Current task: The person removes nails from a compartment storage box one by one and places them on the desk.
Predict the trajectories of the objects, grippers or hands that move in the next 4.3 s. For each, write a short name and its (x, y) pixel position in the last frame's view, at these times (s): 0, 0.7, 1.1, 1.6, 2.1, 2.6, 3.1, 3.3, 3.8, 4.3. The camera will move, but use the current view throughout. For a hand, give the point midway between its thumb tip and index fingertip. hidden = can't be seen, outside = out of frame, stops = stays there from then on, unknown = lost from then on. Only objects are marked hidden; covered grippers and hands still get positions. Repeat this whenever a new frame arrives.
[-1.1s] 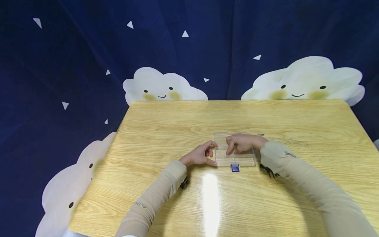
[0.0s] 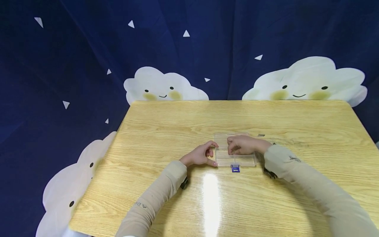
small dark nail: hidden (230, 154) (231, 154) (235, 151) (245, 146) (254, 140) (261, 136) stops
right hand: (233, 155) (232, 155) (233, 154) (237, 150) (246, 144) (256, 138) (262, 134) stops

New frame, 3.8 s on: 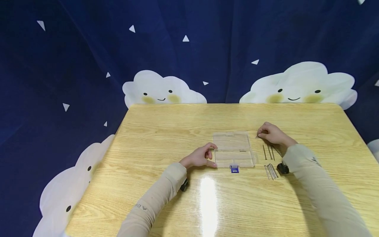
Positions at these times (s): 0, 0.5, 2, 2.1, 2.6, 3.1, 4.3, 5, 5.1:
right hand: (260, 135) (261, 134) (243, 151) (242, 151) (245, 151) (245, 152) (240, 154) stops

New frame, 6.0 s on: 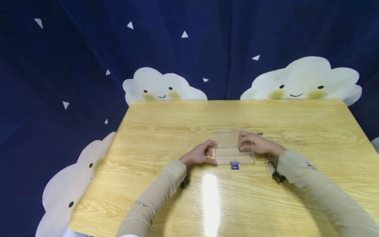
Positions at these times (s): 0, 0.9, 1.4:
small dark nail: (240, 150) (257, 140) (258, 138)
right hand: (242, 149) (257, 138) (258, 137)

